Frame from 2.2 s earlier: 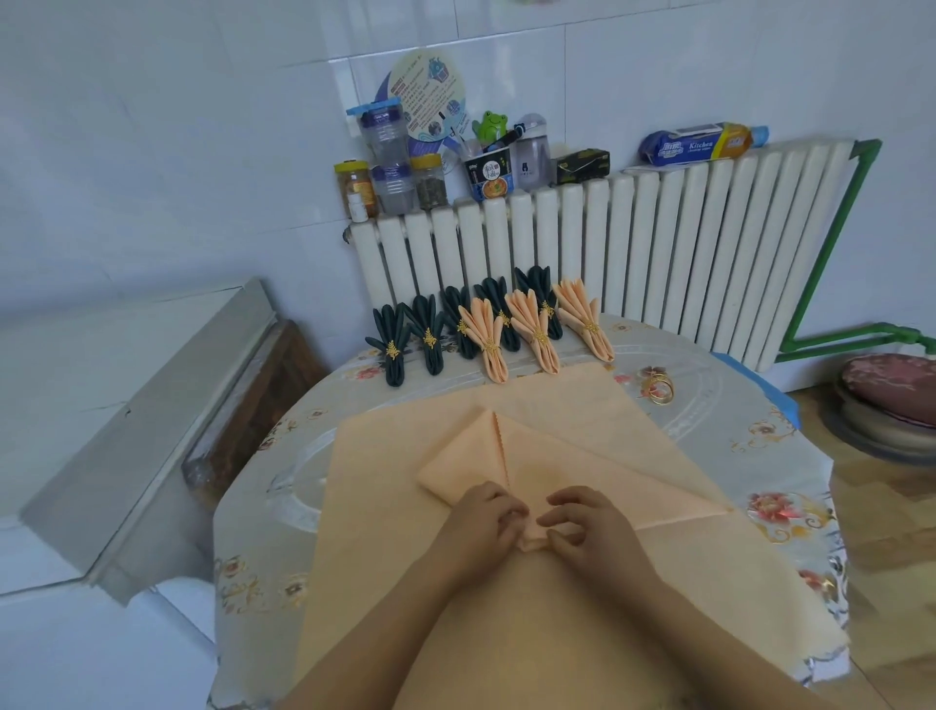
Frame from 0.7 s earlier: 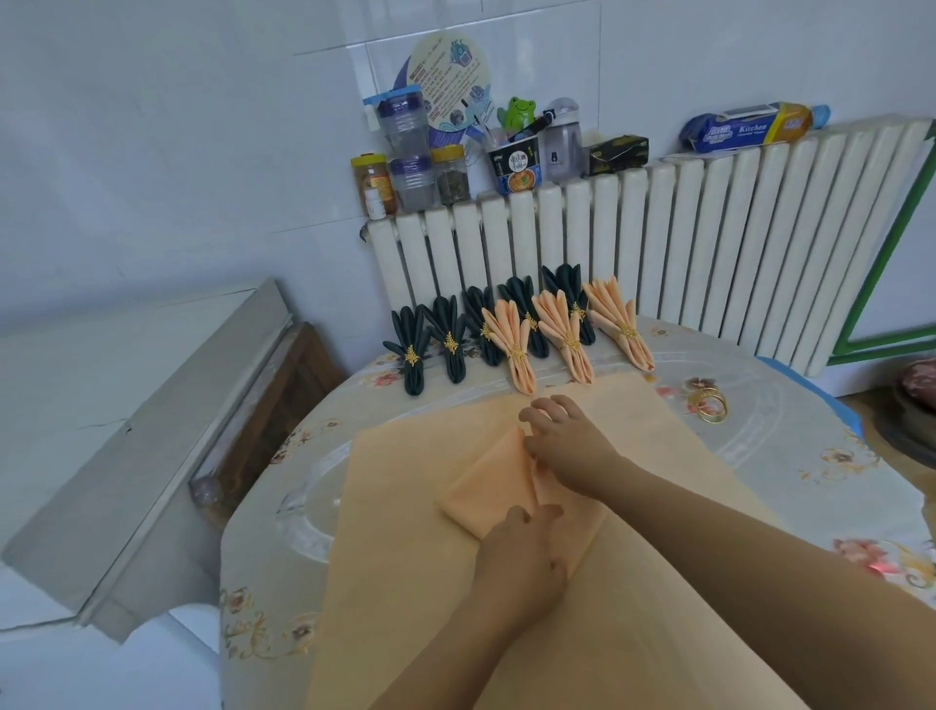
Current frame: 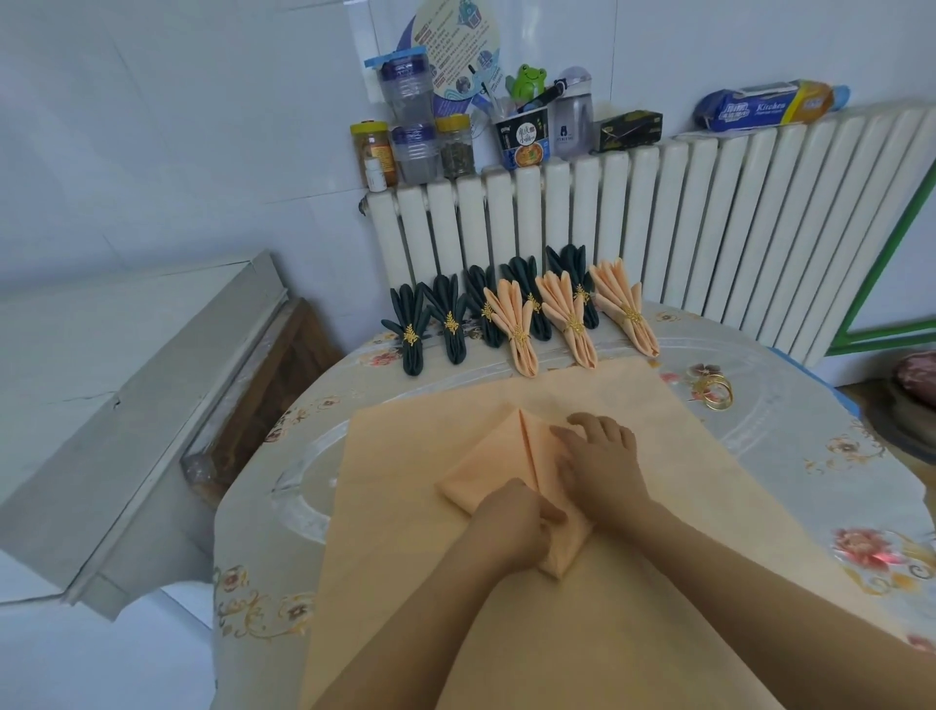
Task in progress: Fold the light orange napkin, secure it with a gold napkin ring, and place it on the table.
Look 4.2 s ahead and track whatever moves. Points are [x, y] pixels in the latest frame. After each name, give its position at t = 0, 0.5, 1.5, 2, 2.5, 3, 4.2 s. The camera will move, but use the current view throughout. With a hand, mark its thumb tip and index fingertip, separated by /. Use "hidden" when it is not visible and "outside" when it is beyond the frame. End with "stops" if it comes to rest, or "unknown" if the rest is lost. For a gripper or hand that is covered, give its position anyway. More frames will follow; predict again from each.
light orange cloth napkin: [524, 480] [537, 489] [556, 598] [552, 605] [546, 580] [550, 578] [563, 590]
left hand: [539, 514]/[562, 503] [554, 534]/[566, 523] [523, 581]/[511, 511] [562, 657]/[547, 605] [546, 644]/[535, 577] [508, 585]/[509, 570] [596, 541]/[608, 537]
right hand: [558, 454]/[553, 432] [581, 573]/[581, 575] [621, 596]/[607, 584] [647, 646]/[634, 631] [616, 601]/[616, 589] [625, 594]/[629, 596] [610, 606]/[623, 614]

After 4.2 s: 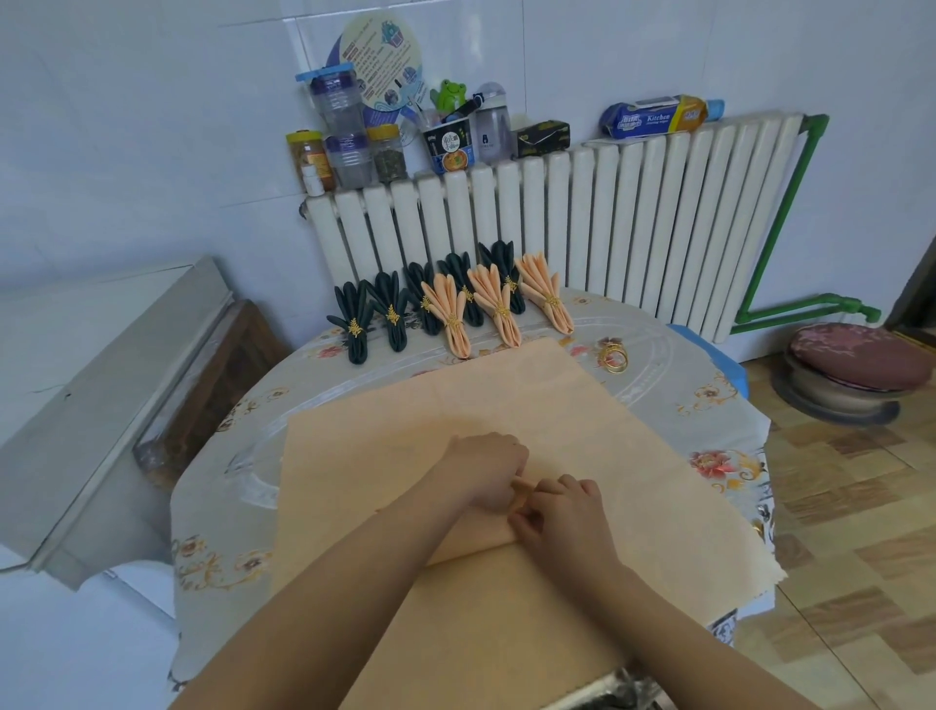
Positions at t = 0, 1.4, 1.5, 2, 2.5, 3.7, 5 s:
light orange cloth napkin: [480, 520] [476, 523] [479, 523] [476, 527] [475, 521] [456, 528] [469, 539]
left hand: [507, 478]/[516, 475] [477, 511]/[482, 492] [475, 513]/[477, 500] [480, 519]/[482, 489] [481, 526]/[476, 496] [426, 540]/[410, 522] [464, 529]/[480, 499]
right hand: [517, 527]/[527, 532] [535, 528]/[533, 527] [534, 527]/[529, 520] [513, 508]/[514, 477] [514, 502]/[518, 486] [514, 536]/[514, 516] [501, 539]/[509, 543]

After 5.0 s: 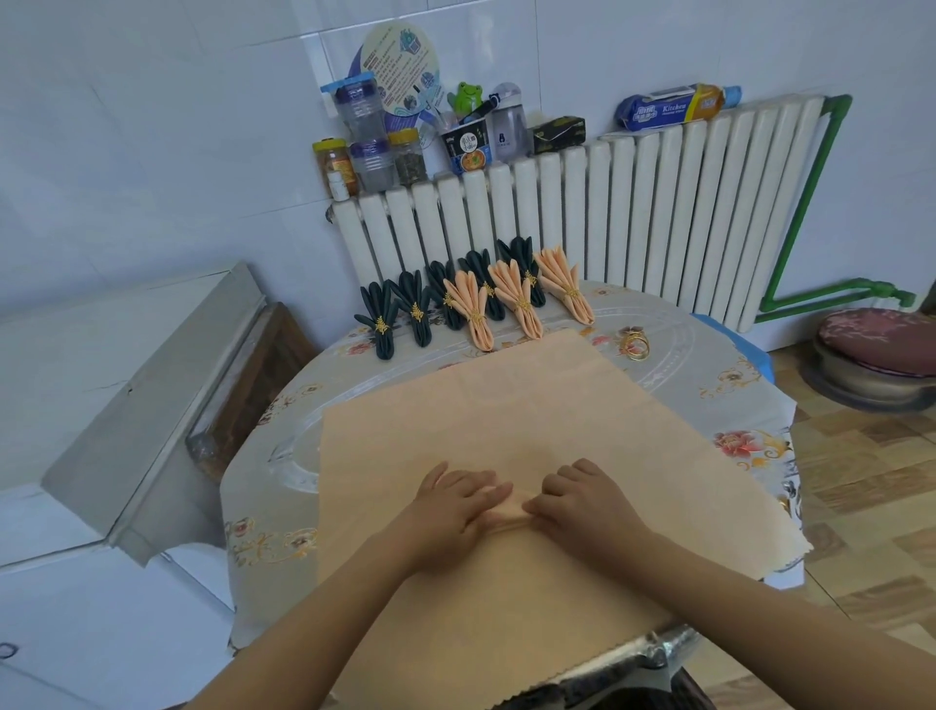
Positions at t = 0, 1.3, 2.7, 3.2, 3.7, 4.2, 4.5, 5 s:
light orange cloth napkin: [502, 515] [501, 460] [539, 358] [532, 405] [519, 452] [524, 490] [522, 504] [504, 478]
gold napkin ring: [635, 345] [635, 345] [645, 347] [614, 413] [563, 454] [532, 500] [526, 510] [505, 486]
left hand: [497, 505]/[510, 479] [513, 466]/[511, 458] [543, 353]/[542, 354] [537, 404]/[537, 399] [533, 447]/[536, 437] [515, 471]/[536, 466] [512, 467]/[499, 483] [479, 459]/[481, 471]
right hand: [532, 514]/[539, 520] [542, 471]/[533, 459] [625, 354]/[643, 337] [596, 439]/[603, 404] [552, 484]/[559, 438] [514, 505]/[543, 472] [522, 477]/[536, 489] [521, 464]/[520, 477]

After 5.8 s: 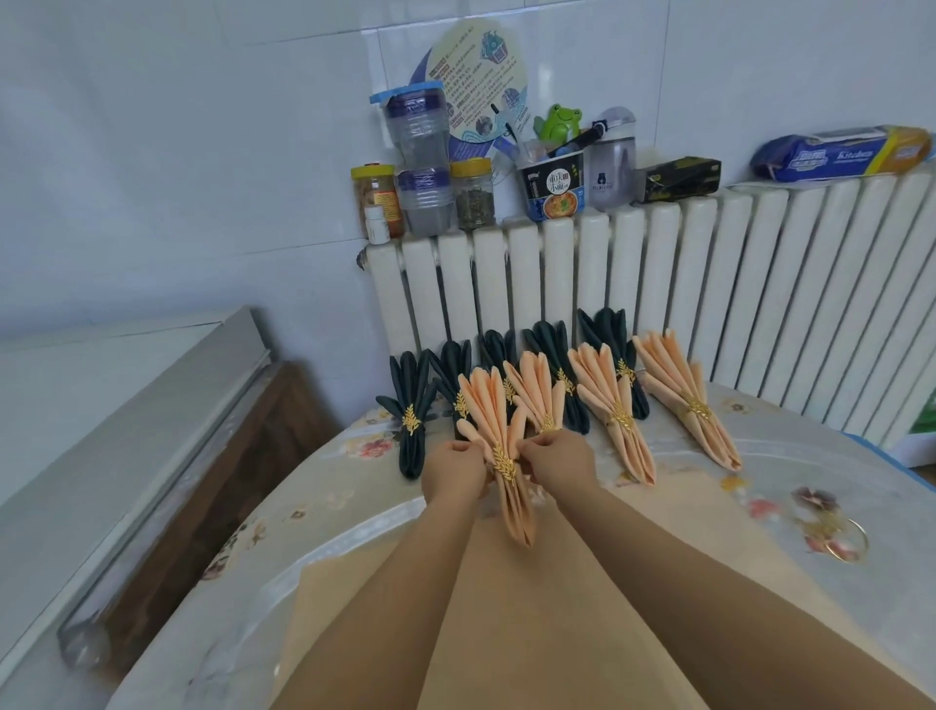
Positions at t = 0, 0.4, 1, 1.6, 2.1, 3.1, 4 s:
light orange cloth napkin: [503, 457] [495, 434] [497, 431] [496, 439] stops
gold napkin ring: [505, 467] [496, 442] [498, 438] [498, 448] stops
light orange cloth napkin: [548, 644] [548, 644] [548, 644] [548, 644] [577, 647] outside outside
left hand: [474, 446]/[480, 453] [475, 420]/[478, 428] [481, 430]/[483, 436] [546, 665]/[539, 658] outside outside [472, 670]/[467, 661]
right hand: [523, 443]/[517, 456] [517, 421]/[515, 431] [517, 438]/[515, 450] [611, 648]/[595, 633] outside outside [672, 649]/[679, 645]

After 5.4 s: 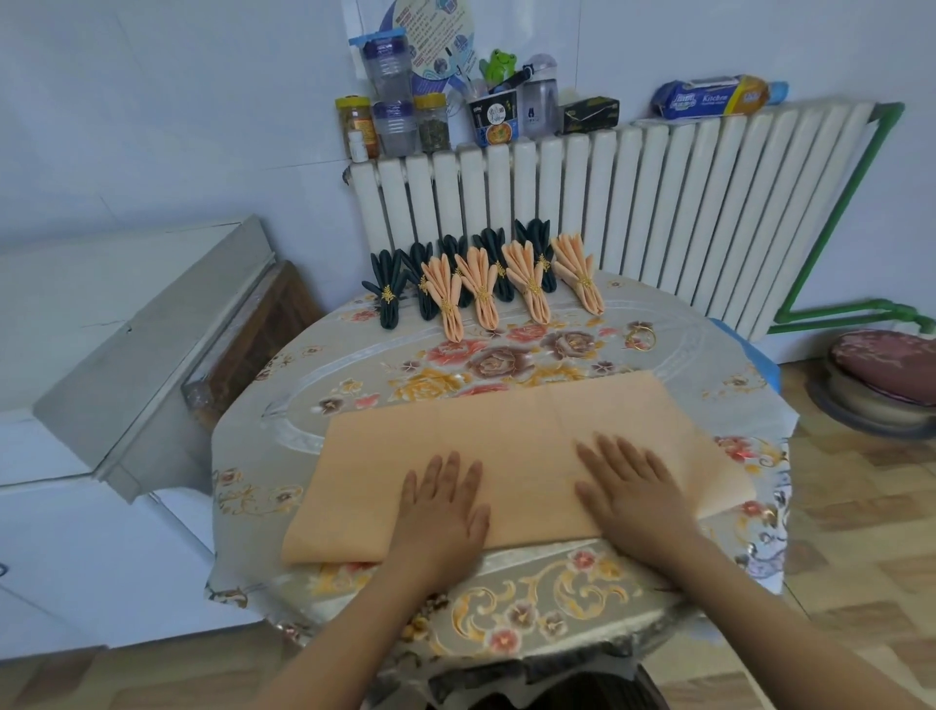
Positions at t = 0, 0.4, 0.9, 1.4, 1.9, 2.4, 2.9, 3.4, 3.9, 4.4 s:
light orange cloth napkin: [512, 461] [520, 468] [529, 462] [524, 465] [529, 468] [570, 464] [573, 463] [563, 466] [553, 465] [547, 475]
left hand: [485, 499]/[477, 454] [493, 504]/[484, 459] [426, 507]/[422, 463] [354, 436]/[374, 425] [380, 420]/[369, 399] [490, 491]/[484, 480] [432, 507]/[436, 464] [430, 511]/[430, 466] [487, 427]/[482, 396] [487, 430]/[482, 398]
right hand: [584, 482]/[573, 433] [629, 473]/[634, 432] [507, 500]/[504, 454] [467, 509]/[463, 498] [471, 493]/[462, 467] [492, 454]/[477, 481] [484, 504]/[484, 498] [506, 535]/[505, 518] [503, 532]/[500, 515] [546, 462]/[539, 458]

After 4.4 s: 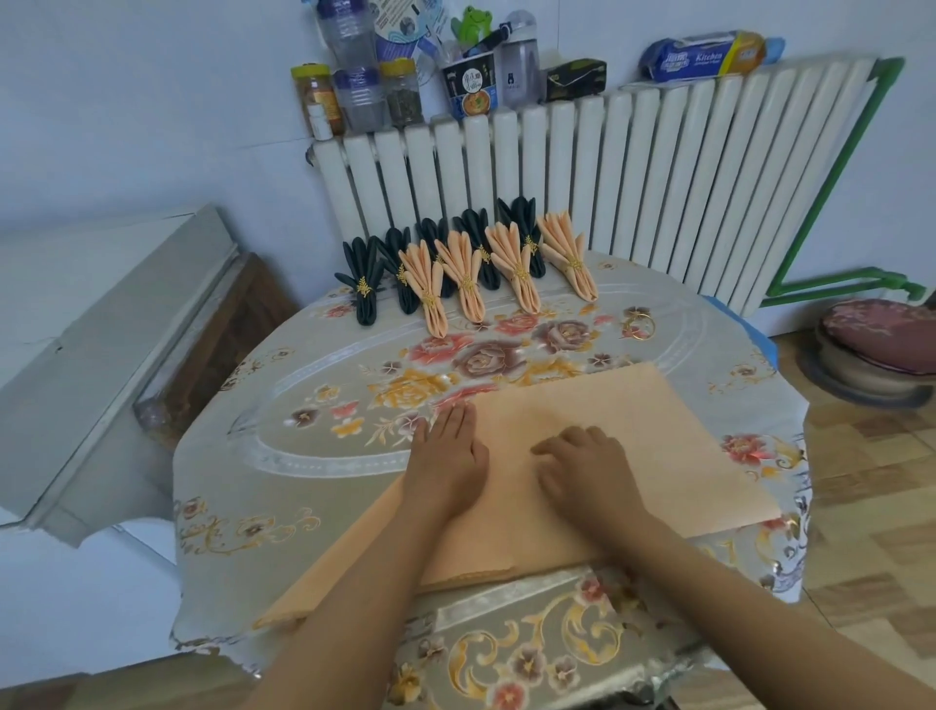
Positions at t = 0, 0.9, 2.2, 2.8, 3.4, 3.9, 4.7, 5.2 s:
light orange cloth napkin: [541, 476] [535, 470] [519, 496] [527, 493] [517, 496] [562, 487] [560, 475] [561, 478]
left hand: [475, 432]/[468, 396] [480, 421]/[475, 389] [521, 452]/[511, 408] [472, 525]/[464, 521] [420, 533]/[424, 529] [496, 444]/[502, 436] [455, 412]/[464, 378] [464, 408]/[484, 385]
right hand: [540, 466]/[532, 460] [627, 363]/[614, 372] [529, 563]/[522, 550] [511, 573]/[514, 567] [505, 561]/[518, 568] [504, 555]/[529, 561] [504, 544]/[514, 537] [504, 561]/[517, 555]

